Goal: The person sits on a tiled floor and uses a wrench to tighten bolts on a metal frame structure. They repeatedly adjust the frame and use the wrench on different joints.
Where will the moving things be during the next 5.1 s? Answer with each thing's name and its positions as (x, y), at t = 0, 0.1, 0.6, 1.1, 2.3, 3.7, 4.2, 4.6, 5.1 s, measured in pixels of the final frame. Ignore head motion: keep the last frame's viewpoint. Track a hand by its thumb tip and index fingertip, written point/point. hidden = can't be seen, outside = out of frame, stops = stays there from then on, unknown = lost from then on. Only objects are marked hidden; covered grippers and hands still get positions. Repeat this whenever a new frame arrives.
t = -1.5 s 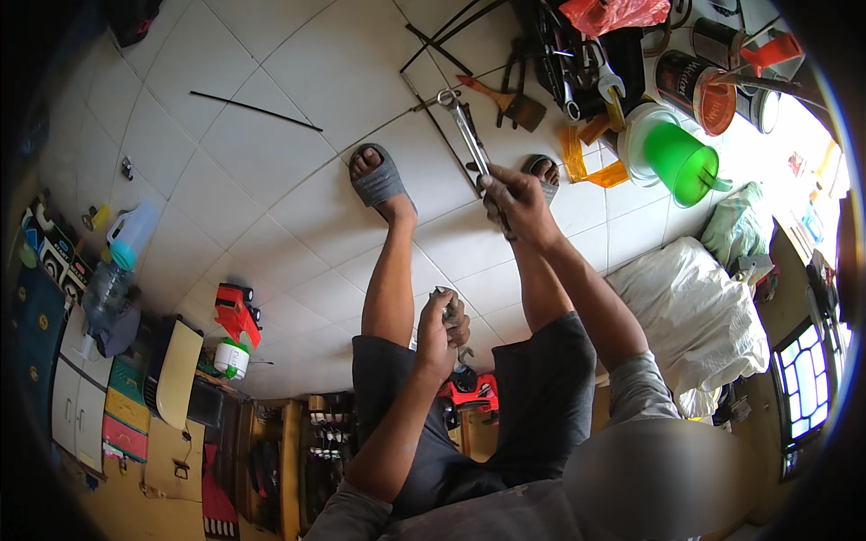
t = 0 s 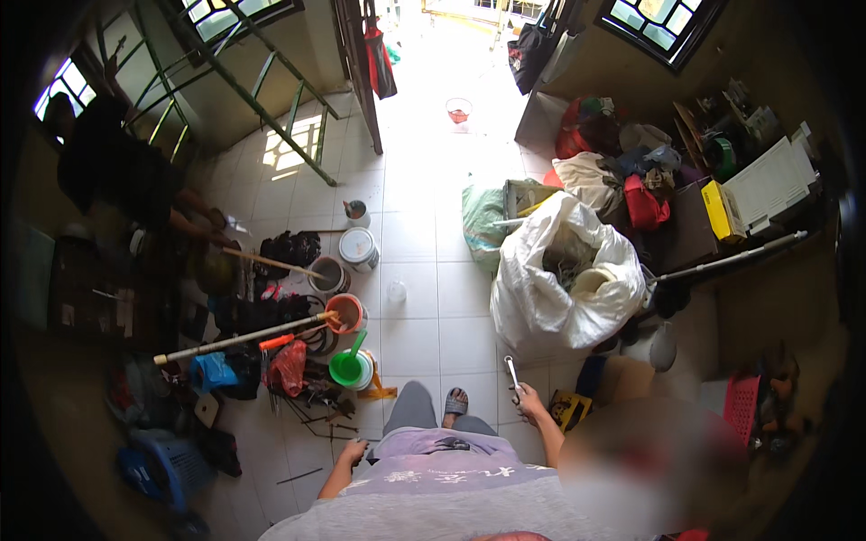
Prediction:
small open-end wrench: hidden hidden (358, 214) hidden (425, 6) (476, 14) stops
offset ring wrench: (514, 379) (508, 340) (505, 89) (470, 10) (484, 27) (486, 24) (486, 21) (479, 16) (491, 31)
left hand: (369, 438)/(366, 445) (373, 421)/(372, 428) (355, 212)/(352, 219) (373, 129)/(369, 138) (429, 8)/(424, 8) (479, 16)/(477, 15) (479, 18)/(476, 14) (480, 15)/(479, 15) (474, 16)/(473, 12)
right hand: (517, 382)/(511, 384) (510, 346)/(503, 348) (497, 95)/(491, 96) (468, 11)/(463, 12) (485, 25)/(479, 30) (491, 26)/(483, 24) (492, 25)/(487, 22) (479, 24)/(483, 25) (491, 31)/(485, 33)

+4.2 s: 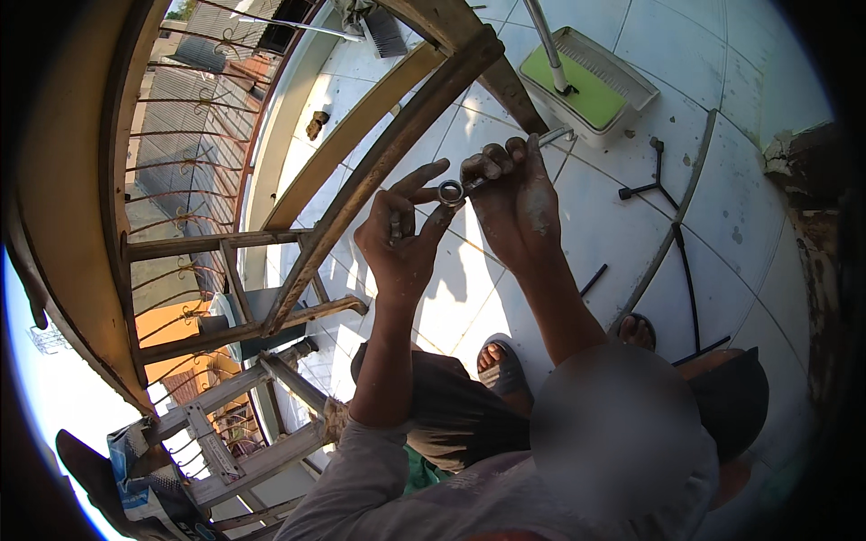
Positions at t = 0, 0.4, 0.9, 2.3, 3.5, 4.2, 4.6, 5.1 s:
small open-end wrench: (395, 227) (387, 215) (343, 183) (330, 189) hidden hidden hidden hidden
offset ring wrench: (503, 162) (431, 188) (507, 117) (562, 112) outside hidden hidden hidden
left hand: (448, 199)/(409, 214) (420, 174)/(410, 172) (378, 179)/(351, 176) (361, 172)/(328, 181) unknown
right hand: (539, 135)/(513, 157) (468, 195)/(483, 170) (507, 120)/(499, 155) (559, 107)/(538, 134) outside unknown

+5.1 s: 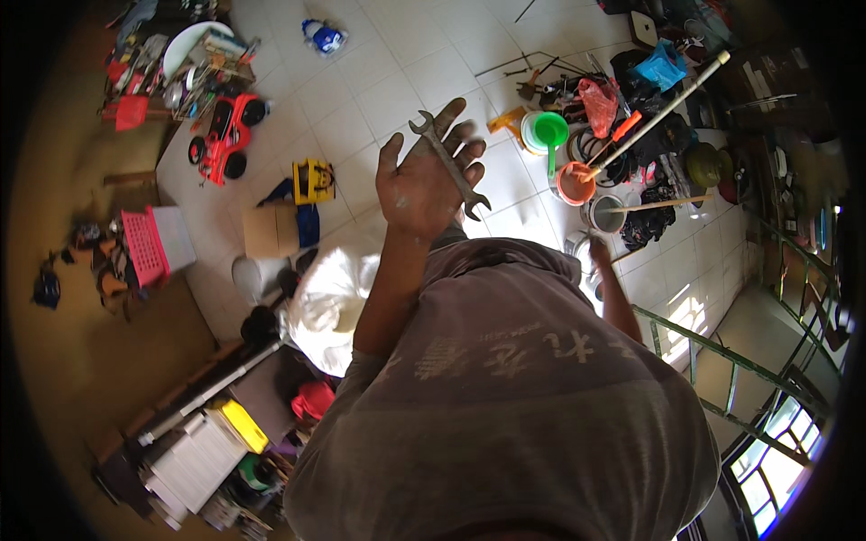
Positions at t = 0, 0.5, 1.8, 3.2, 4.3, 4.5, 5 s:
small open-end wrench: (449, 165) (381, 12) (473, 27) stops
offset ring wrench: hidden (479, 227) (485, 77) (485, 68) stops
red plastic bag with thin black rods: (597, 104) (597, 104) (597, 104) (540, 36) (521, 55) (531, 59) (531, 59)
black T-handle socket wrench: hidden hidden hidden (540, 61) (540, 61) (540, 75) (526, 46)
left hand: (393, 130)/(458, 100) outside/(401, 3) (480, 34)/(478, 36) (488, 28)/(487, 41) (483, 25)/(478, 30) stops
right hand: (582, 238)/(584, 231) (475, 235)/(467, 235) (482, 80)/(483, 85) (513, 44)/(510, 42) (503, 61)/(506, 73) (529, 72)/(524, 79) (524, 41)/(521, 44)

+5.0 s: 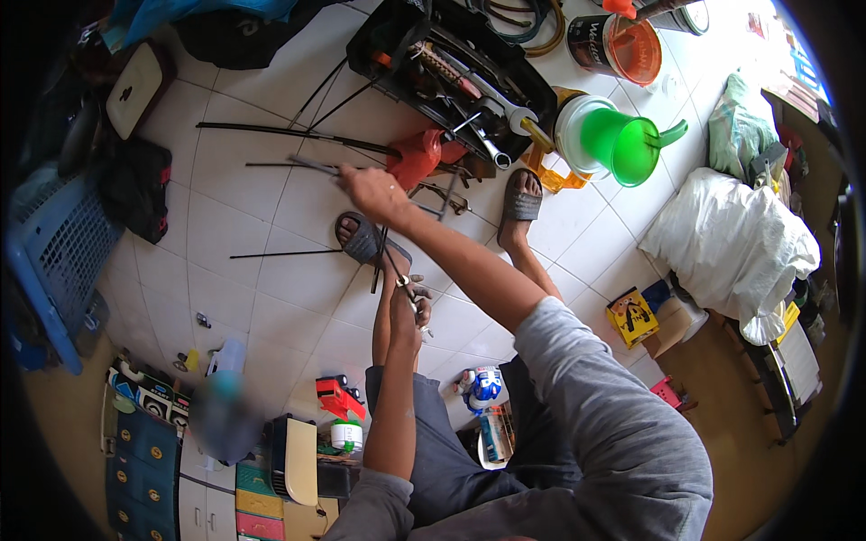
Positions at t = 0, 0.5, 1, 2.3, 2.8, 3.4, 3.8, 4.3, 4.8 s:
black T-handle socket wrench: (365, 183) (417, 190) (422, 182) stops
hammer with worn red and white handle: (449, 73) (449, 73) (449, 73) (476, 52) (456, 62) (488, 43) (485, 60) hidden hidden
large silver open-end wrench: (501, 104) (501, 104) (501, 104) (501, 104) (501, 104) (508, 49) (516, 54) (528, 63) (528, 63)
right hand: (339, 185)/(349, 181) (401, 181)/(399, 171) (301, 29)/(314, 20) (492, 33)/(534, 18) (484, 133)/(489, 120) (509, 75)/(514, 64) (516, 83)/(523, 70) (473, 126)/(474, 120) (478, 118)/(480, 109)

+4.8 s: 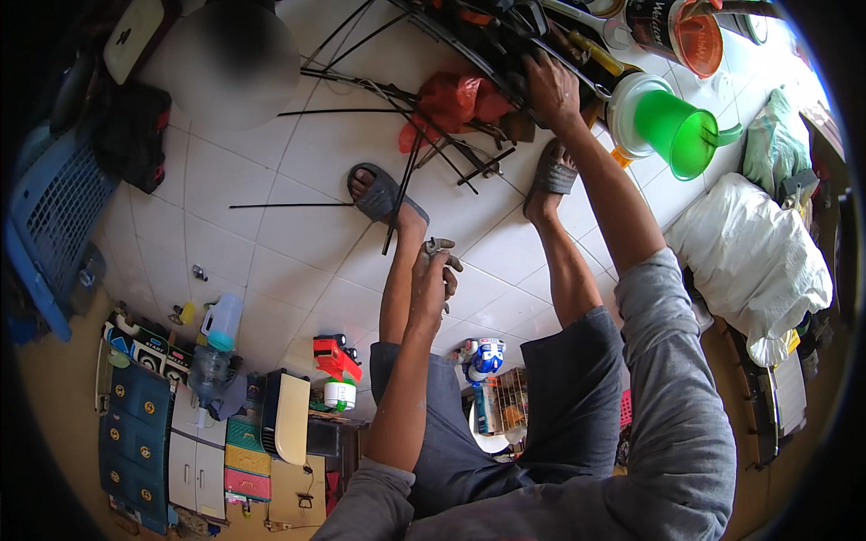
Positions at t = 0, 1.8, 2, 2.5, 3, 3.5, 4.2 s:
small open-end wrench: (437, 268) (528, 399) (531, 429) (537, 413) (542, 487) (536, 426) (537, 411)
long chrome offset ring wrench: hidden (608, 328) (607, 360) (608, 373) (627, 398) (607, 339) (634, 255)
left hand: (444, 252)/(448, 248) (589, 354)/(566, 305) (574, 392)/(557, 338) (471, 381)/(538, 321) (615, 473)/(622, 366) (505, 426)/(580, 286) (404, 419)/(576, 261)
right hand: (524, 76)/(527, 67) (718, 305)/(660, 347) (726, 321)/(659, 358) (701, 383)/(680, 368) (710, 400)/(699, 380) (691, 357)/(670, 361) (715, 345)/(685, 359)

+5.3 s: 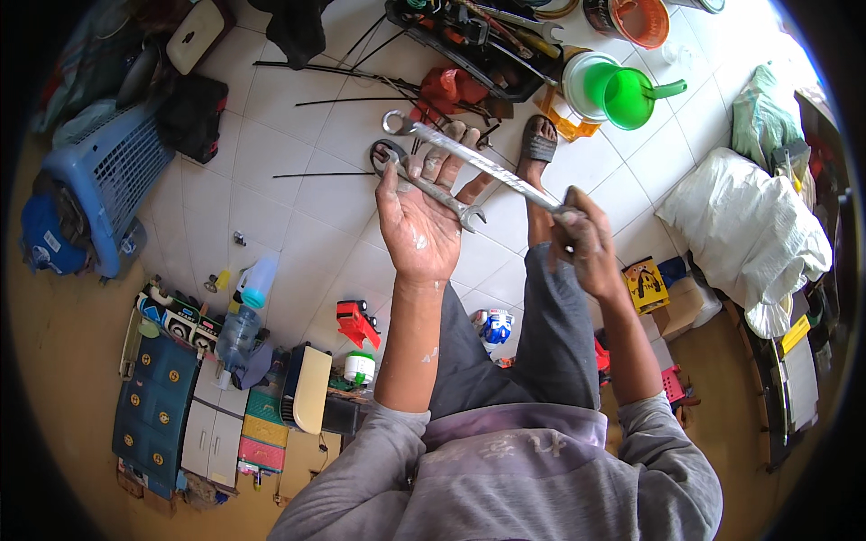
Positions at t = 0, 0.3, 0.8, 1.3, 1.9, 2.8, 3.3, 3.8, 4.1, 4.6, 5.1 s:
small open-end wrench: (433, 191) (440, 186) (435, 217) (438, 218) (437, 212) (438, 206) stops
long chrome offset ring wrench: (480, 162) (463, 177) (448, 220) (451, 219) (449, 215) stops
chrome ring wrench: hidden hidden hidden hidden hidden (479, 13) (477, 16) (470, 17) (465, 18) (456, 19) (490, 60)
metal coil spring: hidden hidden hidden hidden hidden hidden hidden hidden hidden (499, 26) (495, 96)
left hand: (396, 162)/(423, 168) (409, 161)/(434, 159) (426, 194)/(431, 198) (436, 198)/(439, 206) (439, 194)/(440, 202) (440, 192)/(441, 200) stops
right hand: (568, 209)/(562, 225) (522, 221)/(529, 228) (490, 74)/(492, 67) (469, 50)/(484, 42) (486, 15)/(488, 2) (488, 29)/(501, 14) (500, 39)/(499, 28) (484, 4)/(491, 3) outside (504, 17)/(495, 19) (506, 107)/(495, 87)

